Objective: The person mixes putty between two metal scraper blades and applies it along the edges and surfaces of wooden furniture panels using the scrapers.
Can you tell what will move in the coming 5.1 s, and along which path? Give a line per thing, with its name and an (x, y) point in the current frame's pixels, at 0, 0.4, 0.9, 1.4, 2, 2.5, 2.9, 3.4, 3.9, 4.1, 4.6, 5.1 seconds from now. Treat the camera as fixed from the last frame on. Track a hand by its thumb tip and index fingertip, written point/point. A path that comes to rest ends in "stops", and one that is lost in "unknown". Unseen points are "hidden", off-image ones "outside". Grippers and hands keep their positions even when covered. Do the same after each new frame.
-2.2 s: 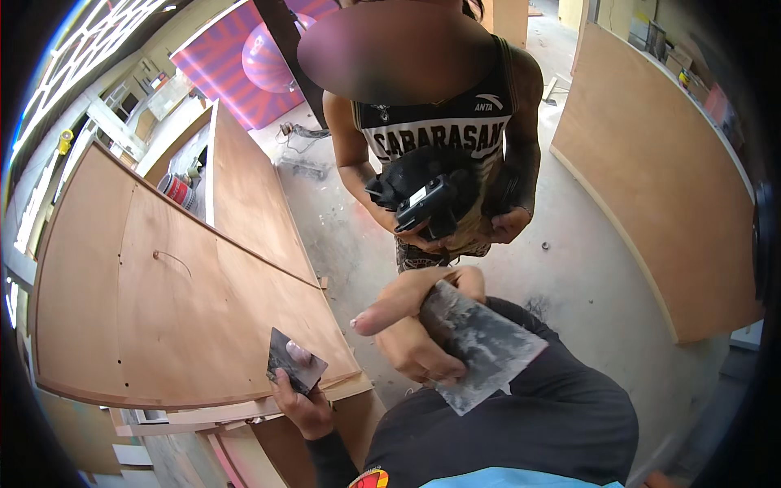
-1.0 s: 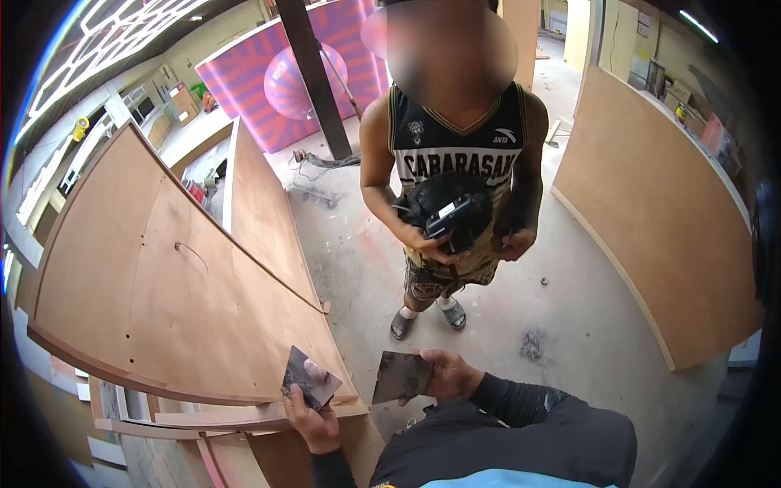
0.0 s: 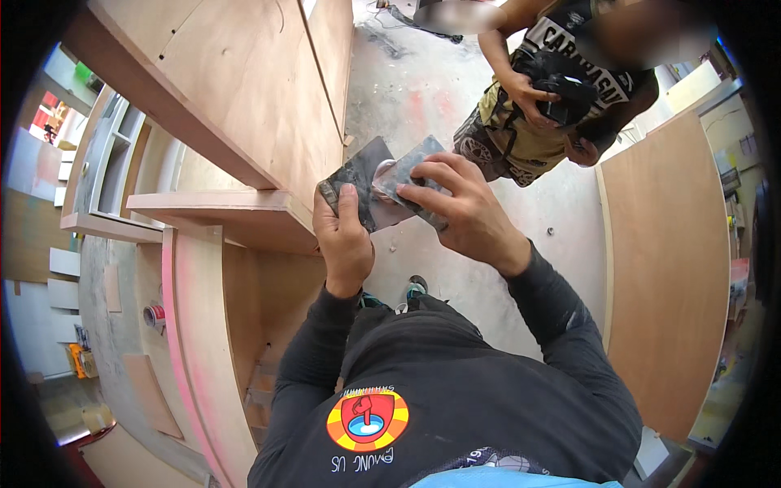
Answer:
metal scraper blade: (364, 185) (429, 211) (429, 216) (389, 227) (374, 208) (399, 230) (411, 237) (414, 239) (411, 235) (417, 239) (412, 243) (404, 263)
metal scraper blade: (415, 181) (484, 217) (498, 245) (465, 268) (447, 251) (441, 236) (478, 220) (455, 236) (467, 228) (472, 220) (446, 247) (470, 250)
left hand: (348, 187)/(356, 181) (408, 213)/(413, 197) (407, 223)/(406, 209) (362, 239)/(365, 222) (358, 225)/(347, 208) (389, 243)/(386, 229) (401, 255)/(396, 236) (400, 247)/(398, 237) (392, 242)/(393, 228) (399, 245)/(402, 235) (407, 250)/(395, 233) (385, 268)/(394, 251)
right hand: (442, 212)/(410, 191) (481, 239)/(471, 225) (517, 239)/(503, 225) (480, 265)/(468, 254) (459, 254)/(453, 240) (457, 234)/(452, 221) (495, 226)/(495, 215) (458, 250)/(456, 230) (470, 235)/(465, 218) (485, 227)/(481, 207) (451, 261)/(446, 243) (482, 248)/(473, 232)

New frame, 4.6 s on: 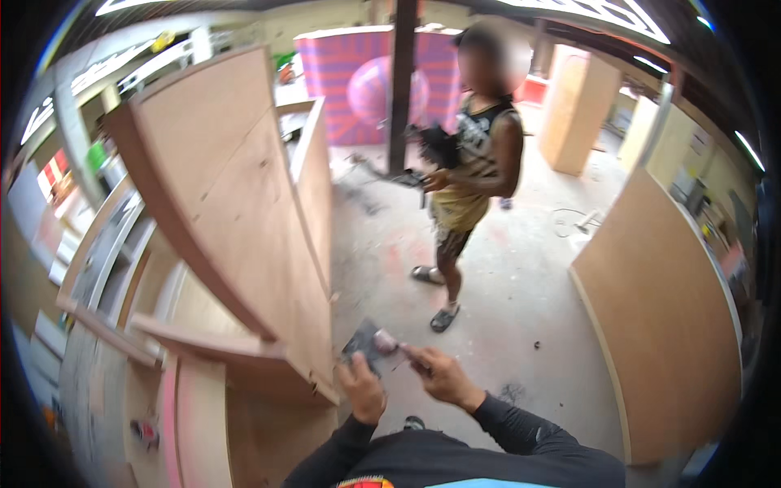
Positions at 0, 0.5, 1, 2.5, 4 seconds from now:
metal scraper blade: (369, 348) (365, 372) (315, 389) (197, 337) (227, 267)
metal scraper blade: (409, 354) (439, 359) (374, 372) (269, 334) (277, 257)
left hand: (363, 353)/(352, 340) (345, 376)/(355, 361) (306, 397)/(301, 391) (184, 338)/(186, 332) (217, 266)/(220, 263)
right hand: (416, 368)/(408, 350) (451, 353)/(440, 342) (393, 387)/(372, 372) (271, 347)/(265, 328) (279, 266)/(276, 251)

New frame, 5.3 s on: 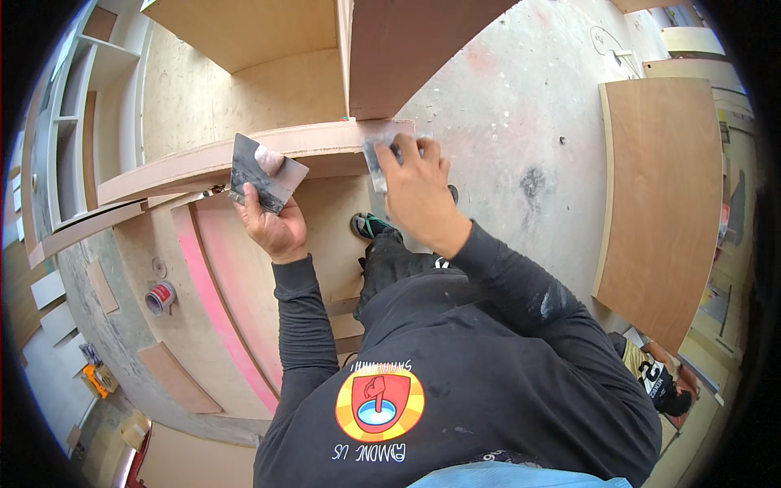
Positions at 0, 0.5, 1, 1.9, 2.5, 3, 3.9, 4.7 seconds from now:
metal scraper blade: (266, 173) (326, 192) (333, 201) (333, 216) (335, 223) (341, 228) (428, 266) (404, 301)
metal scraper blade: (388, 159) (446, 175) (450, 223) (462, 227) (487, 229) (470, 205) (475, 301) (528, 222)
left hand: (242, 184)/(236, 164) (304, 207)/(297, 185) (314, 216)/(306, 195) (314, 230)/(304, 208) (317, 238)/(306, 216) (320, 242)/(312, 220) (417, 279)/(417, 258) (388, 315)/(379, 296)
right hand: (396, 183)/(382, 144) (453, 200)/(446, 160) (460, 240)/(447, 208) (468, 251)/(458, 220) (500, 248)/(472, 231) (497, 226)/(465, 212) (485, 312)/(482, 310) (527, 244)/(516, 224)

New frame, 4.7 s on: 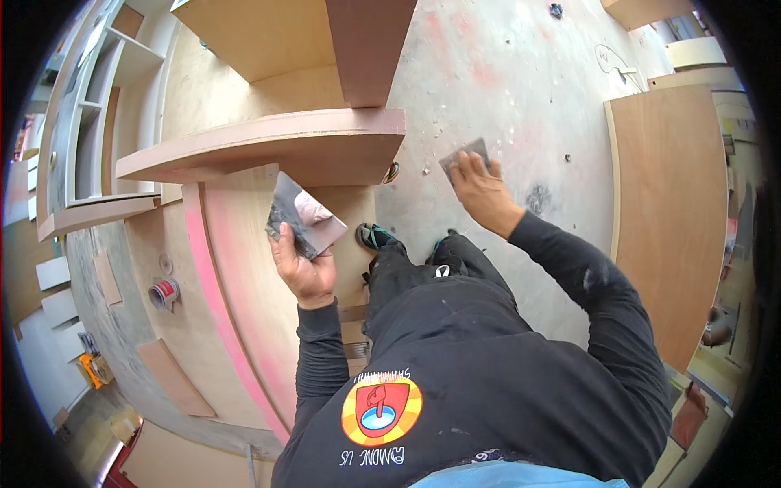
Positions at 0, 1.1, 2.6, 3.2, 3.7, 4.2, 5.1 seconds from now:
metal scraper blade: (303, 217) (422, 404) outside outside outside outside outside
metal scraper blade: (465, 165) (448, 345) outside outside outside outside outside
left hand: (283, 227)/(278, 208) (421, 419)/(405, 415) outside outside outside outside outside
right hand: (466, 189)/(451, 167) (463, 333)/(436, 337) outside outside outside outside outside

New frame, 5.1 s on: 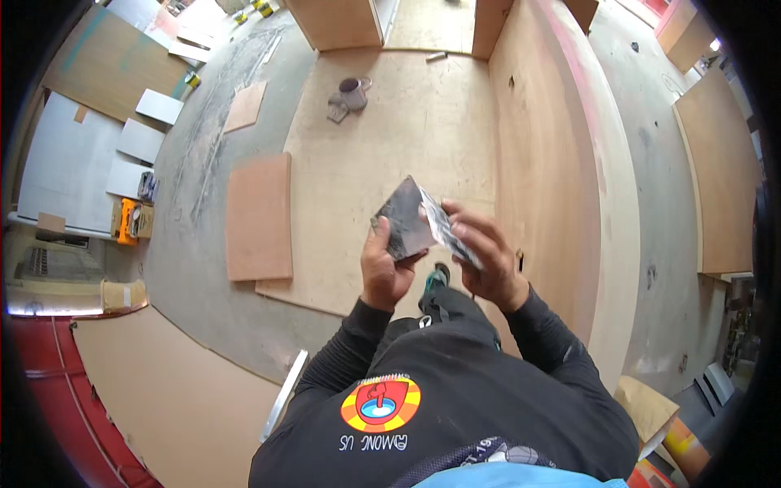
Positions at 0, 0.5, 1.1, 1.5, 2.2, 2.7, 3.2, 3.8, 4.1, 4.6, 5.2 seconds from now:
metal scraper blade: (405, 220) (378, 61) outside outside outside outside outside outside stops
metal scraper blade: (448, 232) (418, 74) outside outside outside outside outside outside stops
left hand: (379, 226)/(397, 212) (367, 63)/(371, 57) outside outside outside outside outside outside stops
right hand: (454, 251)/(453, 233) (422, 90)/(414, 71) outside outside outside outside outside outside stops

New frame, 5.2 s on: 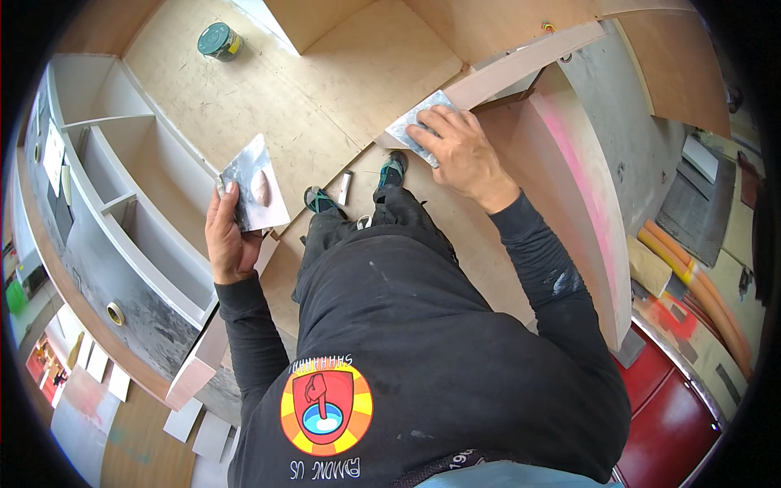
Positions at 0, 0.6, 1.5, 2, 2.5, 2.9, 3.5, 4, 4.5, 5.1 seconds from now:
metal scraper blade: (253, 185) (253, 180) (255, 187) (258, 192) (278, 182) (350, 150) (343, 89) (284, 122) (292, 110) (301, 110)
metal scraper blade: (425, 128) (455, 123) (467, 128) (437, 115) (454, 156) (402, 179) (466, 143) (488, 85) (487, 85) (477, 94)
left hand: (229, 183)/(239, 165) (231, 178)/(241, 160) (234, 186)/(242, 168) (237, 192)/(244, 172) (257, 177)/(267, 162) (334, 147)/(343, 136) (311, 93)/(312, 78) (257, 129)/(251, 110) (265, 116)/(266, 101) (274, 115)/(273, 100)
right hand: (439, 150)/(415, 129) (472, 150)/(448, 124) (482, 152)/(459, 128) (452, 138)/(430, 116) (468, 177)/(443, 153) (426, 212)/(401, 186) (480, 171)/(454, 144) (497, 105)/(483, 87) (495, 109)/(483, 89) (491, 118)/(471, 96)

